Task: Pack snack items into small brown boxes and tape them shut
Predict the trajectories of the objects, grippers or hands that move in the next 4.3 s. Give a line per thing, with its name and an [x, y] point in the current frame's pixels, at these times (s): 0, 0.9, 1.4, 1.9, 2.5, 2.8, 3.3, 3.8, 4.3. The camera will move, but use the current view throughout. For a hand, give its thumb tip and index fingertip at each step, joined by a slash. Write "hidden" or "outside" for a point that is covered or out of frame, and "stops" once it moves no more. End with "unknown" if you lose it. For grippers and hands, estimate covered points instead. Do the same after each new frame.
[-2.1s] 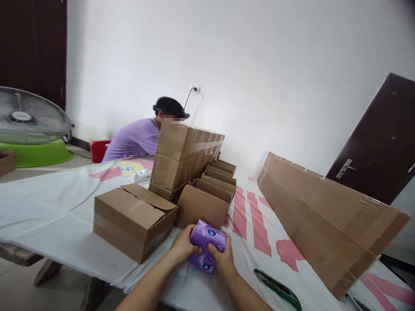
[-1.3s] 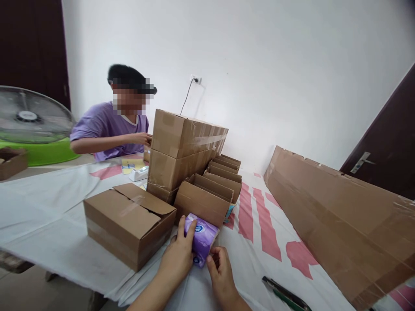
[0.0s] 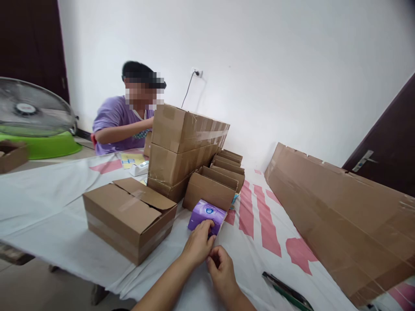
purple tissue pack: [207, 219] [202, 208] stops
small brown cardboard box: [129, 218] [129, 218] [129, 218] [157, 240] [218, 271] [216, 273] [216, 274] [215, 279] [216, 281]
green utility knife: [289, 292] [289, 292] [289, 292] [289, 292] [289, 292] [289, 292] [284, 262] [218, 247] [199, 236]
left hand: [211, 237]/[215, 228] [205, 231]/[213, 226] [200, 256]/[211, 255] [191, 252]/[203, 251] [199, 245]/[210, 222] [193, 250]/[208, 228] [195, 250]/[207, 231] stops
right hand: [208, 258]/[208, 260] [203, 263]/[204, 262] [141, 240]/[157, 222] [190, 264]/[194, 228] [247, 306]/[254, 253] [272, 280]/[267, 257] [285, 263]/[281, 255] [219, 255]/[210, 237] [207, 241]/[197, 232]

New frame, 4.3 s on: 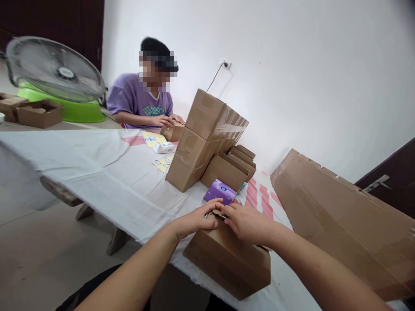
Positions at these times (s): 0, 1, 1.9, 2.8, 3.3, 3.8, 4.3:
green utility knife: [222, 215] [272, 245] [293, 285] stops
left hand: [219, 227]/[227, 213] [220, 227]/[226, 213] [221, 222]/[224, 202] stops
right hand: [226, 221]/[218, 212] [274, 248]/[271, 252] [283, 238]/[278, 237] [245, 245]/[245, 252] [247, 243]/[246, 252] [245, 246]/[245, 257] [246, 247]/[244, 258]

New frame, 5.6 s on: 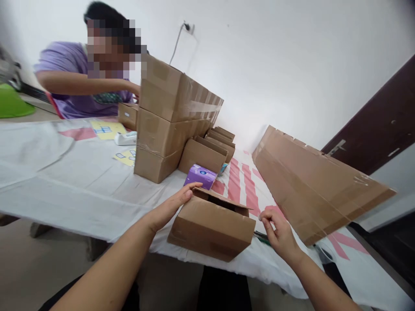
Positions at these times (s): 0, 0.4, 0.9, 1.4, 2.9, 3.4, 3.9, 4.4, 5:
small brown cardboard box: [213, 223] [212, 224] [217, 229] [218, 232] [219, 235] [219, 234] [219, 234] [222, 239] [223, 239]
left hand: [194, 189]/[203, 185] [197, 188]/[204, 185] [203, 217]/[196, 209] [206, 223]/[199, 210] [195, 219]/[203, 212] [195, 218]/[203, 211] [195, 218]/[203, 211] [195, 220]/[204, 213] [195, 222]/[205, 213]
right hand: [264, 220]/[261, 223] [272, 280]/[267, 279] [273, 233]/[270, 231] [231, 228]/[227, 212] [232, 212]/[229, 213] [232, 209]/[234, 212] [226, 213]/[227, 211] [226, 217]/[224, 208] [233, 214]/[236, 215]

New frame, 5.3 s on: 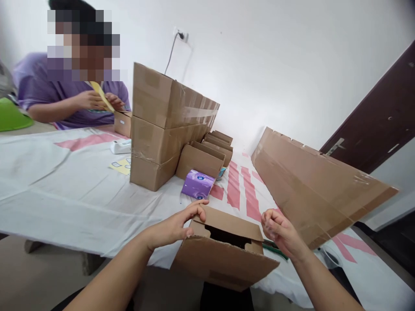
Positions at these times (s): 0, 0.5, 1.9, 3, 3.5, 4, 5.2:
small brown cardboard box: [222, 248] [228, 247] [246, 246] [256, 280] [255, 284] [249, 272] [210, 219]
green and white snack packets: hidden hidden [241, 258] hidden hidden [239, 251] [244, 181]
left hand: [192, 233]/[202, 223] [196, 226]/[203, 221] [207, 240]/[208, 241] unknown
right hand: [268, 219]/[268, 223] [268, 283]/[268, 275] [274, 281]/[280, 254] outside/[265, 295] outside/[259, 299] [253, 293]/[256, 266] [253, 185]/[253, 178]

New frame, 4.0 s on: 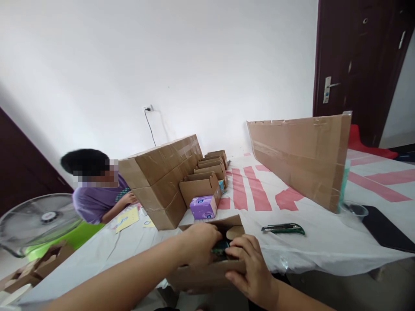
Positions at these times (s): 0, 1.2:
small brown cardboard box: [207, 259] [193, 233]
green and white snack packets: [220, 247] [209, 191]
left hand: [215, 261]/[219, 249] [200, 201]/[201, 186]
right hand: [229, 274]/[227, 253] [209, 193]/[218, 184]

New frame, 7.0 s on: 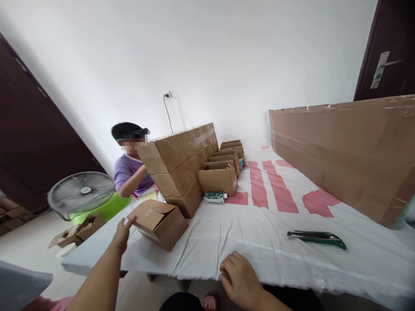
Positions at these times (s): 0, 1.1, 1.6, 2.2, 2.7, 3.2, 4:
green utility knife: [317, 238] [317, 238] [309, 236] [227, 208] [218, 214] [224, 215] [251, 214]
small brown cardboard box: [158, 223] [223, 235] [226, 236] [231, 238] stops
right hand: [224, 277]/[222, 274] [258, 251]/[258, 232] [309, 239]/[309, 228] [242, 208]/[233, 202] [230, 211]/[220, 211] [238, 213]/[226, 216] [272, 211]/[253, 213]

